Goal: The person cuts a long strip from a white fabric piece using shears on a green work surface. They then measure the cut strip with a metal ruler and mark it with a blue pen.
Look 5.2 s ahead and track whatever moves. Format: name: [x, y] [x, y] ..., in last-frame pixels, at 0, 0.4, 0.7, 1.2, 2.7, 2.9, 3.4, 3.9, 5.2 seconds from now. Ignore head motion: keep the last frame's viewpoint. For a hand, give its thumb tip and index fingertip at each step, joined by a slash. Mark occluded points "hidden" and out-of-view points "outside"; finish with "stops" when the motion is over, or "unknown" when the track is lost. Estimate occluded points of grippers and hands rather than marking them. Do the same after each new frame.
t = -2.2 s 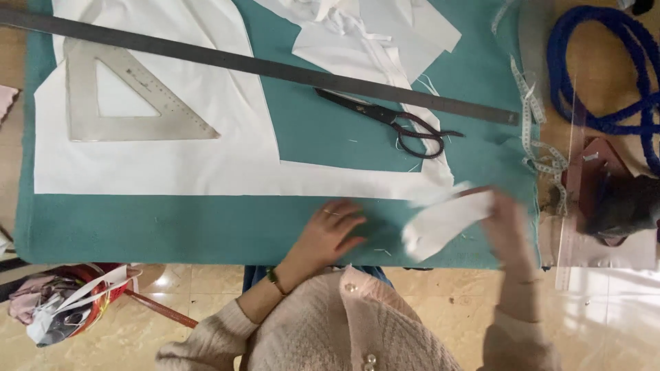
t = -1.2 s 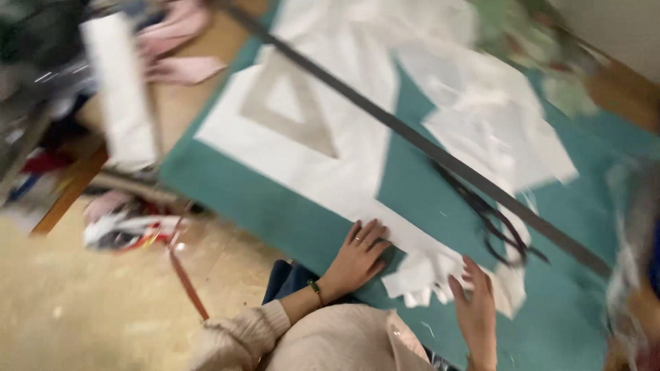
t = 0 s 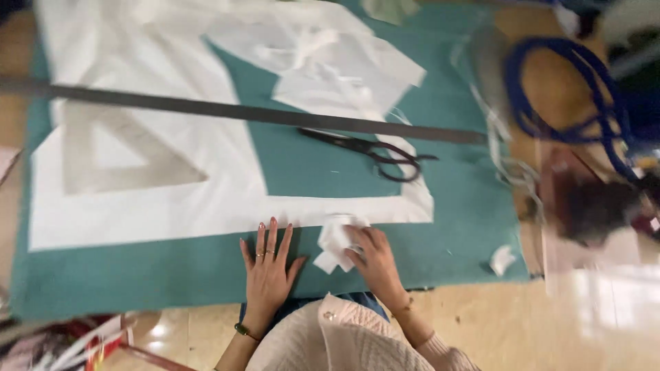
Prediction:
black tailor's shears: [366, 148] [366, 148] [366, 148] [364, 149] [290, 131] stops
cut white fabric strip: [338, 242] [390, 223] [512, 148] [494, 137] stops
large white fabric piece: [170, 160] [170, 160] [170, 160] [170, 160] [176, 164] [178, 162] [182, 165] stops
left hand: [304, 257]/[290, 226] [330, 247]/[322, 213] [333, 248]/[327, 212] [350, 250]/[345, 213] [395, 254]/[402, 218] [396, 254]/[401, 220] [396, 258]/[397, 226] [271, 231]/[255, 202] unknown
right hand: [347, 249]/[347, 228] [436, 217]/[432, 209] [536, 153]/[544, 141] [402, 177]/[394, 158] [424, 196]/[434, 193] [419, 208]/[433, 207] [424, 208]/[438, 183] [395, 235]/[399, 203] [524, 241]/[545, 235]

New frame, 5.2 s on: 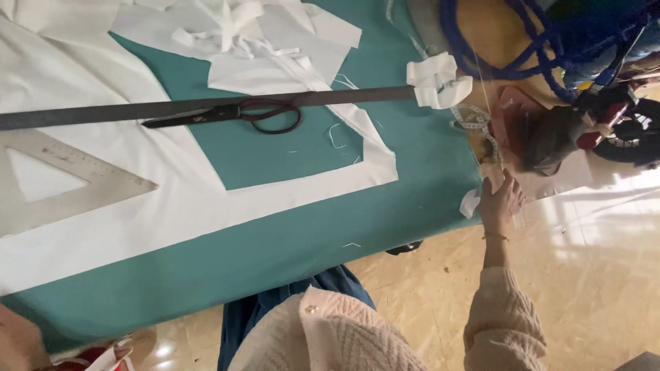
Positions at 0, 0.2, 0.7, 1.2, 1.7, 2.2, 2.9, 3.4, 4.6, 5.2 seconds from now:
long metal ruler: [175, 108] [175, 108] [184, 123] [154, 135] [146, 135] [146, 132] [153, 111] [175, 201] [230, 215] [230, 214]
right hand: [487, 178]/[504, 168] [476, 154]/[483, 146] [337, 103]/[320, 85] [328, 112]/[322, 94] [291, 110]/[295, 95] [281, 125]/[280, 105] [293, 69]/[303, 61] [347, 130]/[354, 128] [377, 182]/[384, 169] [401, 171]/[404, 161]

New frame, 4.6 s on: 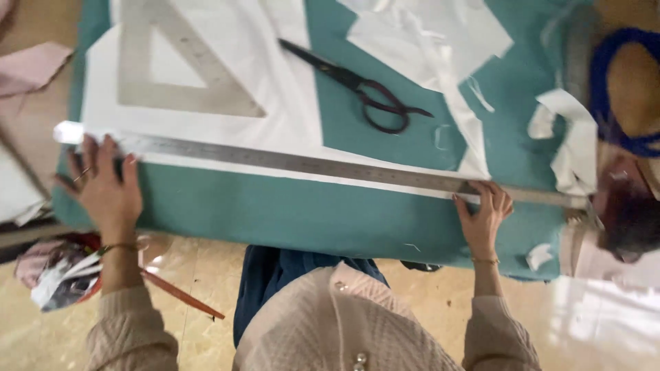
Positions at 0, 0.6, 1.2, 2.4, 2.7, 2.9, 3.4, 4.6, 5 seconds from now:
long metal ruler: [325, 168] [320, 167] [329, 175] [322, 173] [324, 174] [328, 172] [319, 169] [345, 171] [343, 172]
left hand: [132, 157]/[108, 137] [137, 158]/[113, 135] [103, 166]/[85, 152] [90, 158]/[85, 133] [92, 160]/[87, 134] [99, 153]/[89, 134] [110, 148]/[88, 134] [327, 179]/[320, 164] [323, 177]/[315, 162]
right hand: [458, 194]/[470, 185] [484, 194]/[491, 185] [485, 196]/[491, 189] [480, 195]/[487, 185] [477, 193]/[487, 183] [480, 194]/[490, 183] [486, 195]/[493, 183] [475, 176]/[486, 170] [475, 177]/[483, 170]

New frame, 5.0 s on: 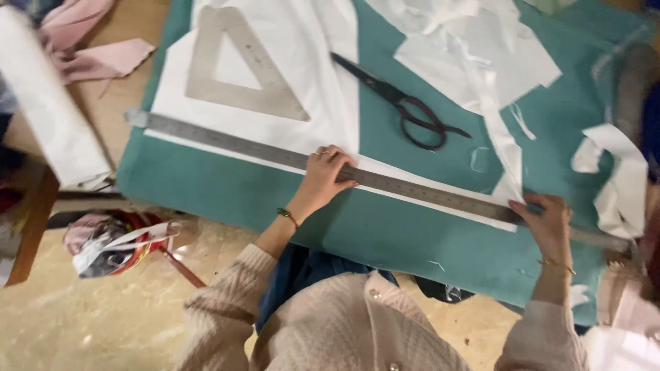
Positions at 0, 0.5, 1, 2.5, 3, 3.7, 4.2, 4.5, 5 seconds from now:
long metal ruler: [376, 181] [369, 181] [366, 212] [357, 226] stops
left hand: [356, 184]/[351, 168] [359, 185]/[351, 171] [356, 196]/[358, 192] [365, 183]/[369, 182] [367, 181]/[370, 179] [364, 182]/[369, 179] [374, 200]/[383, 167] [378, 204]/[389, 171] [410, 223]/[425, 190]
right hand: [511, 204]/[521, 198] [512, 196]/[524, 196] [427, 210]/[428, 198] [406, 195]/[404, 195] [399, 193]/[400, 190] [398, 190]/[397, 189] [425, 198]/[433, 175] [512, 201]/[532, 187] [504, 204]/[516, 205]

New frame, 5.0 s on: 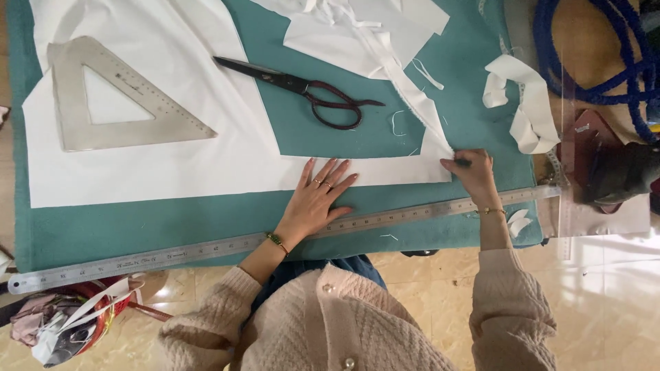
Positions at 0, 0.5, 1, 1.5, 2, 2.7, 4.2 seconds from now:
long metal ruler: [299, 233] [299, 233] [288, 237] [282, 239] [281, 194] [300, 183] [296, 184]
left hand: [355, 210]/[359, 174] [356, 209]/[359, 174] [207, 241]/[180, 212] [48, 266]/[10, 280] [14, 194]/[1, 197] [49, 196]/[28, 199] [36, 200]/[29, 198]
right hand: [440, 160]/[451, 157] [445, 157]/[466, 143] [429, 233]/[427, 208] [439, 223]/[432, 206] [452, 193]/[450, 175] [432, 182]/[426, 164] [465, 175]/[472, 158]

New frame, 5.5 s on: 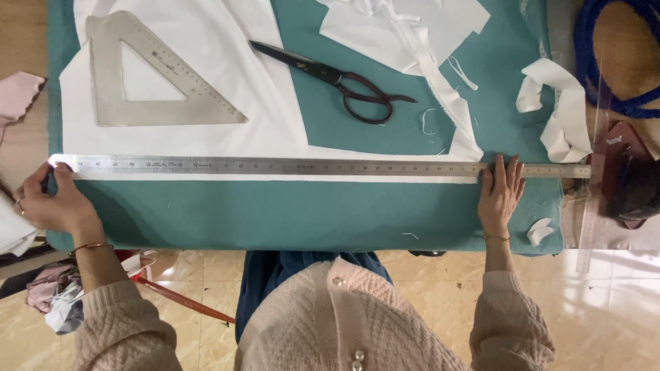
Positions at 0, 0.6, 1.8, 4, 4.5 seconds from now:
long metal ruler: [322, 167] [329, 166] [326, 164] [337, 160] [339, 157]
left hand: [54, 164]/[46, 164] [53, 167]/[40, 170] [52, 162]/[45, 157] [121, 189]/[100, 182] [140, 157]/[112, 155]

